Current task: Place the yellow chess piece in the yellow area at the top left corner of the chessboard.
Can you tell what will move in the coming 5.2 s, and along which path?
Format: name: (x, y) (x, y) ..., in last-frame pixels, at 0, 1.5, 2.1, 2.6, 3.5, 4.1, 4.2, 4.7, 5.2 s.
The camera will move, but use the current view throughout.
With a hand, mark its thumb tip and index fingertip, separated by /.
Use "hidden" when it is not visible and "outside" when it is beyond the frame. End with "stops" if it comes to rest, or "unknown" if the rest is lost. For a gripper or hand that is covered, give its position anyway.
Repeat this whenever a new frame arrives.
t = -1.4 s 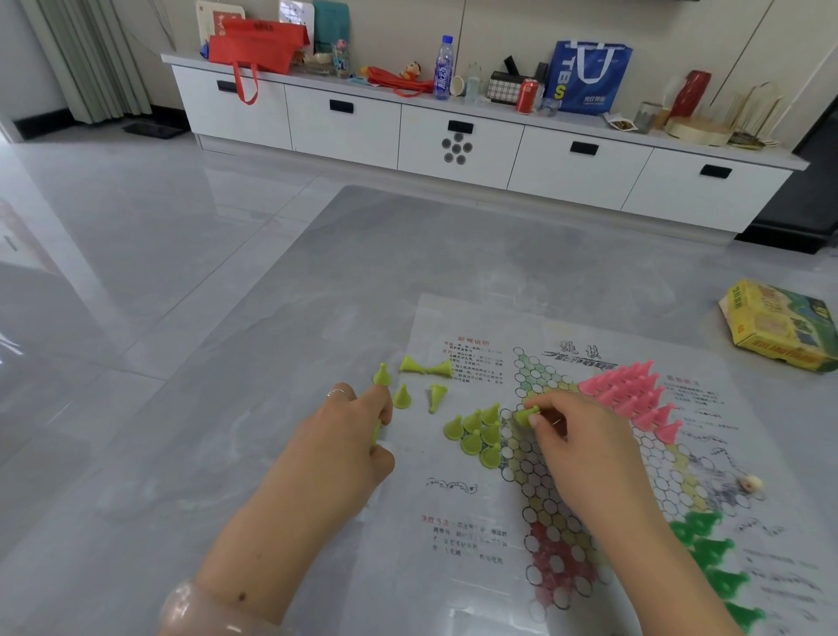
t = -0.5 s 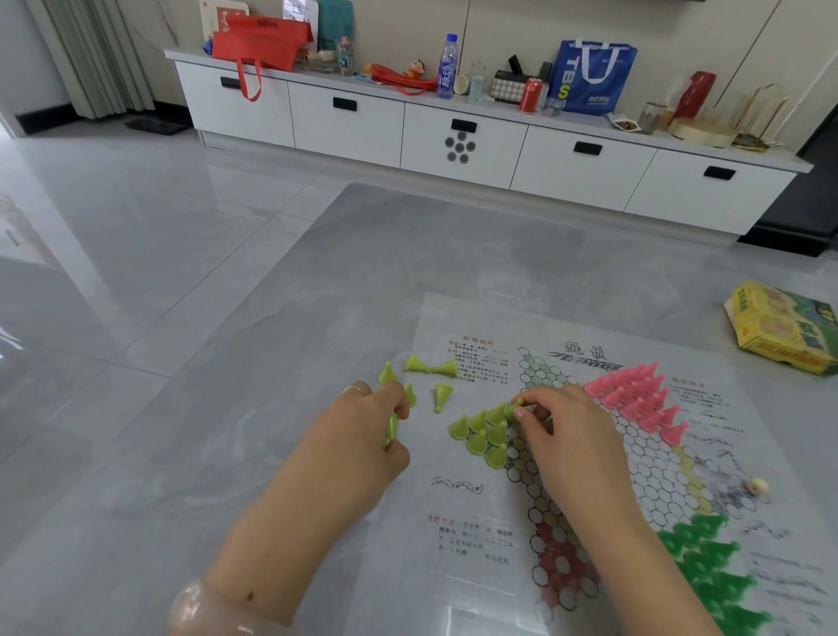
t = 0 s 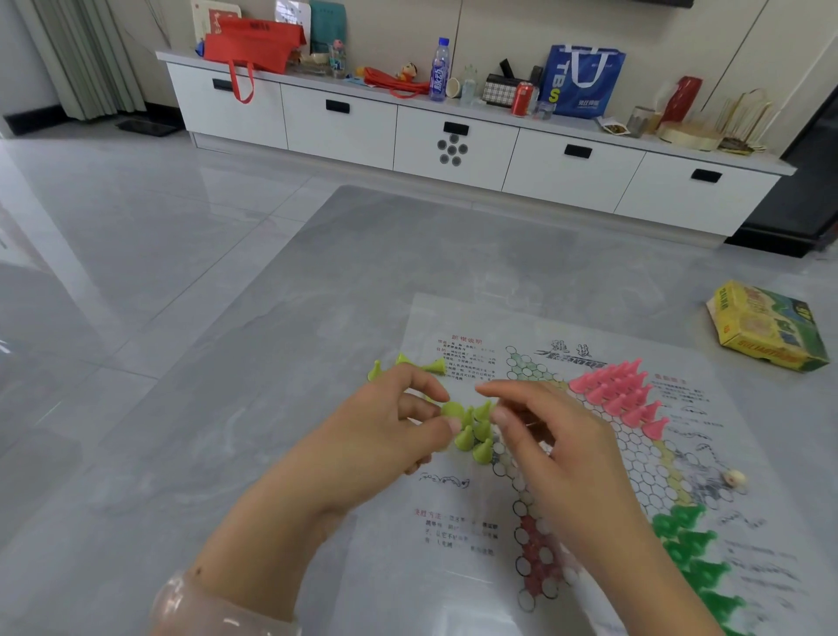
yellow-green cone piece: (454, 412) (501, 425) (502, 425) hidden hidden (503, 425) stops
yellow-green cone piece: hidden (427, 390) (432, 394) (486, 417) (512, 416) (540, 393) stops
left hand: (459, 417)/(453, 396) (433, 394)/(449, 386) (440, 401)/(438, 389) (479, 423)/(462, 410) (461, 376)/(467, 380) (413, 395)/(427, 370) (414, 393)/(421, 373) (419, 395)/(434, 369) (428, 392)/(424, 396)
right hand: (489, 409)/(470, 392) (504, 420)/(502, 416) (512, 418)/(509, 413) (484, 430)/(475, 404) (512, 408)/(515, 403) (538, 396)/(538, 387) (537, 397)/(539, 387) (536, 398)/(535, 388) (543, 399)/(542, 389)

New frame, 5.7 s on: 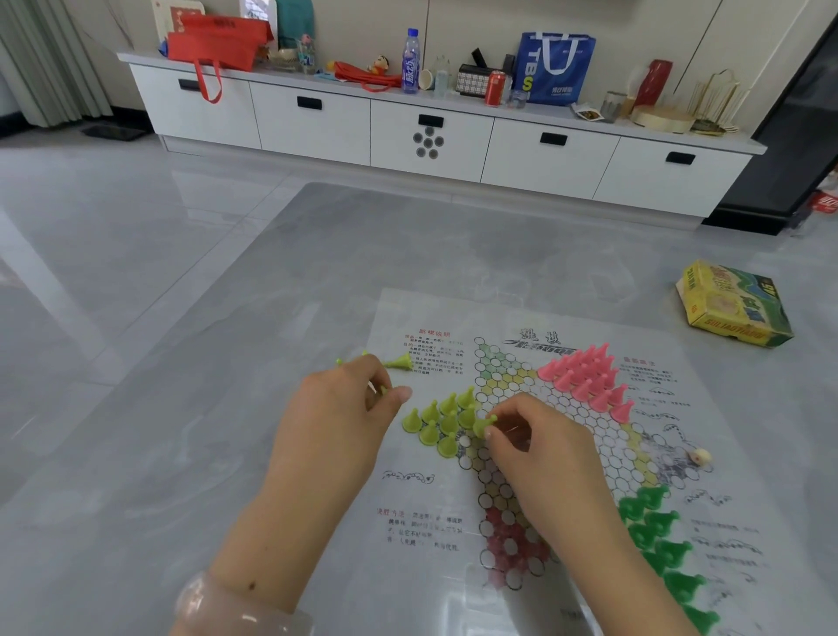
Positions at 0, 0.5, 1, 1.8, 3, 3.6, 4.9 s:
yellow-green cone piece: (483, 426) (462, 436) (462, 436) hidden (451, 441) stops
yellow-green cone piece: (373, 386) (354, 397) (356, 397) (453, 407) (465, 459) (464, 459) hidden
yellow-green cone piece: (339, 370) (339, 370) (339, 370) (339, 370) (350, 393) (353, 391) hidden
left hand: (403, 374)/(386, 385) (374, 384)/(361, 378) (380, 385)/(365, 379) (397, 405)/(401, 364) (354, 385)/(349, 376) (358, 381)/(353, 379) (250, 320)/(269, 315)
right hand: (485, 420)/(481, 417) (466, 428)/(463, 420) (467, 429)/(464, 419) (458, 402)/(454, 398) (463, 450)/(465, 448) (462, 454)/(462, 447) (329, 367)/(320, 363)

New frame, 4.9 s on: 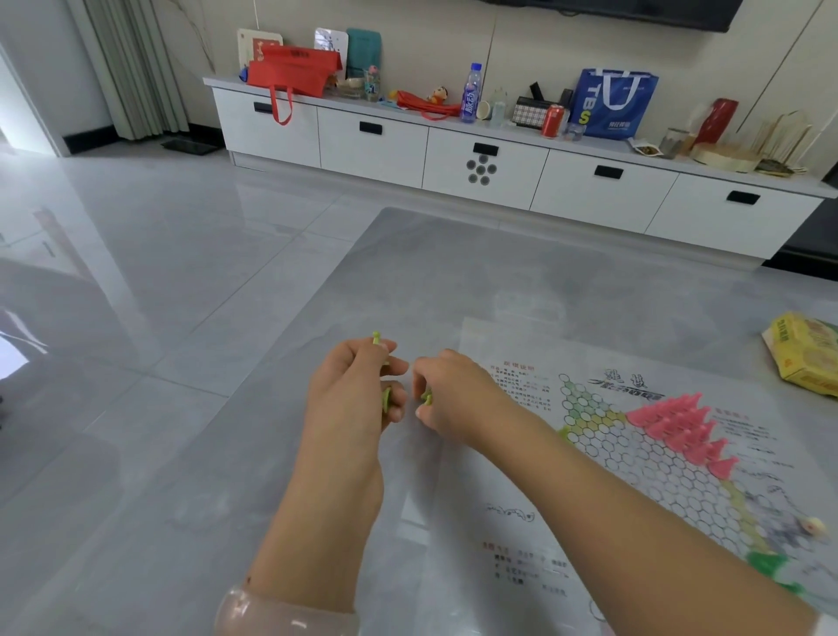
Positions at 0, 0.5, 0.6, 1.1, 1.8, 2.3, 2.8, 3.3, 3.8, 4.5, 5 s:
bunch of yellow-green cone pieces: (385, 393) (443, 445) (476, 453) (532, 455) (539, 464) (522, 469) (528, 486) (533, 501) (539, 518) (461, 421) (462, 421)
yellow-green cone piece: hidden hidden hidden hidden (564, 457) (608, 435) (697, 416) (682, 426) (645, 435) (580, 434) (581, 434)
yellow-green cone piece: hidden hidden hidden hidden (607, 548) (607, 548) (607, 548) (602, 565) hidden hidden hidden
left hand: (378, 346)/(399, 344) (464, 408)/(494, 403) (488, 416)/(522, 412) (543, 426)/(584, 427) (537, 442)/(579, 438) (528, 424)/(555, 445) (556, 460)/(556, 484) (606, 549)/(554, 498) (557, 495)/(536, 503) (486, 407)/(491, 428) (486, 402)/(488, 429)
right hand: (425, 393)/(415, 388) (442, 432)/(433, 413) (466, 441)/(451, 423) (551, 460)/(531, 436) (552, 459)/(534, 440) (594, 438)/(607, 432) (680, 410)/(667, 398) (668, 418)/(658, 410) (638, 431)/(633, 423) (585, 426)/(580, 420) (583, 424)/(578, 420)

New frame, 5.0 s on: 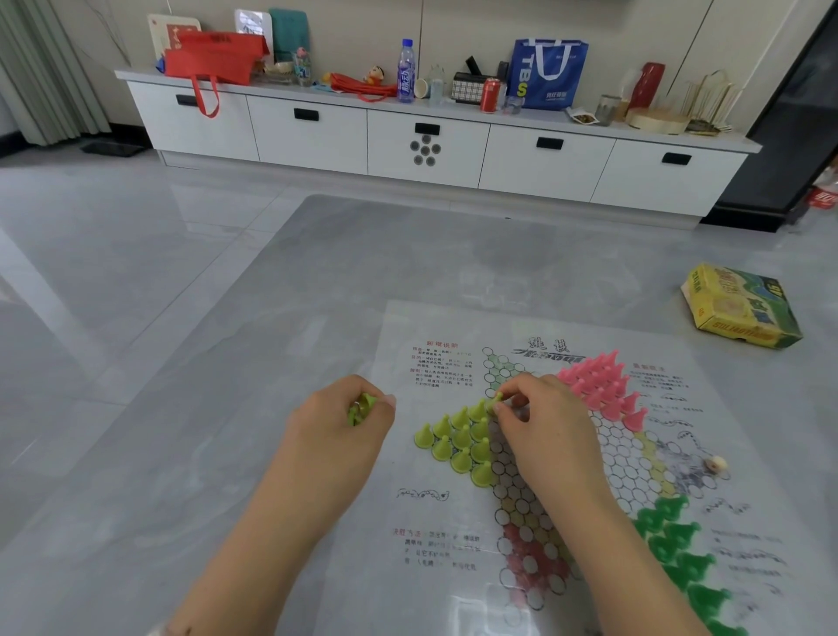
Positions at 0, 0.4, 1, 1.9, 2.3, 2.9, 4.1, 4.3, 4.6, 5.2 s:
bunch of yellow-green cone pieces: (361, 408) (412, 441) (445, 465) (386, 440) (386, 437) (393, 444) (420, 444) (410, 444) (394, 434) (388, 438)
yellow-green cone piece: hidden (421, 398) (497, 394) (499, 422) stops
yellow-green cone piece: hidden hidden hidden (400, 409) (404, 408) (419, 402) (535, 401) (528, 417) (512, 434) (499, 443)
left hand: (386, 385)/(390, 412) (409, 365)/(431, 433) (446, 384)/(488, 446) (402, 385)/(399, 412) (400, 383)/(405, 413) (412, 401)/(417, 411) (425, 427)/(444, 407) (424, 412)/(432, 400) (413, 392)/(434, 390) (409, 385)/(426, 391)
right hand: (499, 395)/(495, 391) (512, 383)/(492, 372) (487, 397)/(481, 391) (498, 414)/(499, 418) (495, 413)/(498, 419) (501, 417)/(505, 410) (532, 399)/(527, 389) (527, 410)/(523, 407) (516, 425)/(512, 426) (497, 430)/(497, 430)

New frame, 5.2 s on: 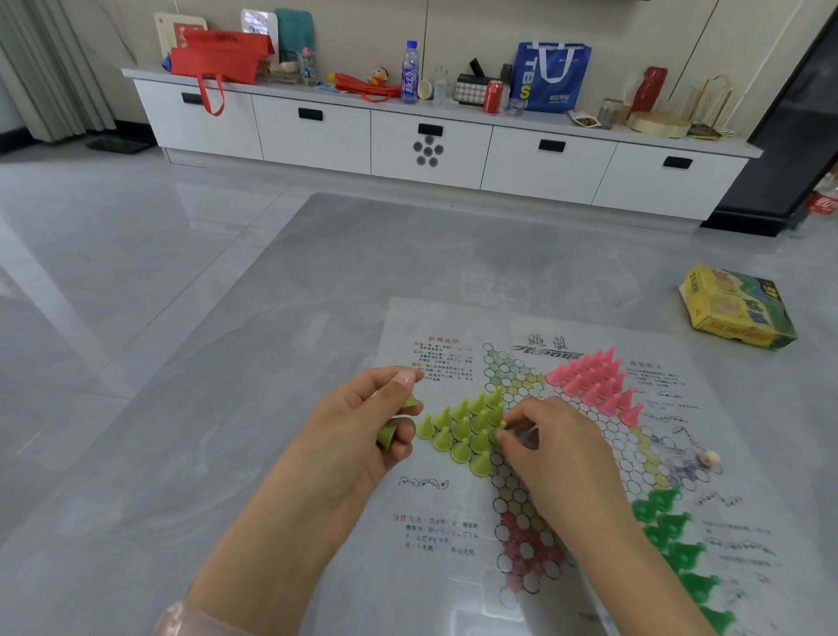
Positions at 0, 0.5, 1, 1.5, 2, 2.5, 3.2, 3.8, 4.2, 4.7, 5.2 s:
yellow-green cone piece: hidden (422, 395) (461, 418) (506, 415) (503, 454) stops
yellow-green cone piece: hidden hidden hidden hidden (433, 407) (425, 397) (432, 405) (473, 427) (514, 423) (508, 473) (500, 477)
left hand: (412, 376)/(428, 382) (430, 409)/(435, 391) (464, 430)/(438, 420) (430, 429)/(445, 408) (450, 412)/(435, 386) (436, 407)/(429, 391) (443, 417)/(447, 402) (470, 437)/(455, 407) (402, 386)/(401, 340) (396, 454)/(372, 384) (396, 456)/(372, 386)
right hand: (496, 422)/(497, 422) (501, 416)/(501, 408) (461, 420)/(451, 420) (509, 417)/(506, 417) (505, 438)/(497, 429) (499, 438)/(492, 428) (507, 430)/(501, 429) (477, 434)/(465, 423) (513, 423)/(511, 425) (504, 454)/(496, 448) (494, 459)/(486, 445)

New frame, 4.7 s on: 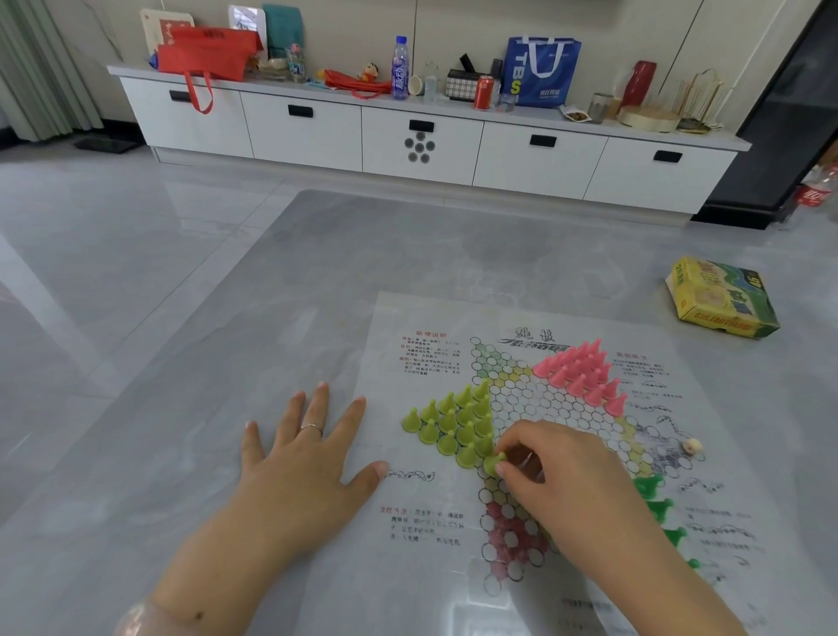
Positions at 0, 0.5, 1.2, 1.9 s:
left hand: (383, 448)/(358, 379) (382, 449)/(358, 380) (408, 428)/(383, 364) (425, 432)/(396, 354)
right hand: (488, 445)/(481, 439) (478, 450)/(471, 437) (708, 436)/(684, 410) (570, 424)/(550, 401)

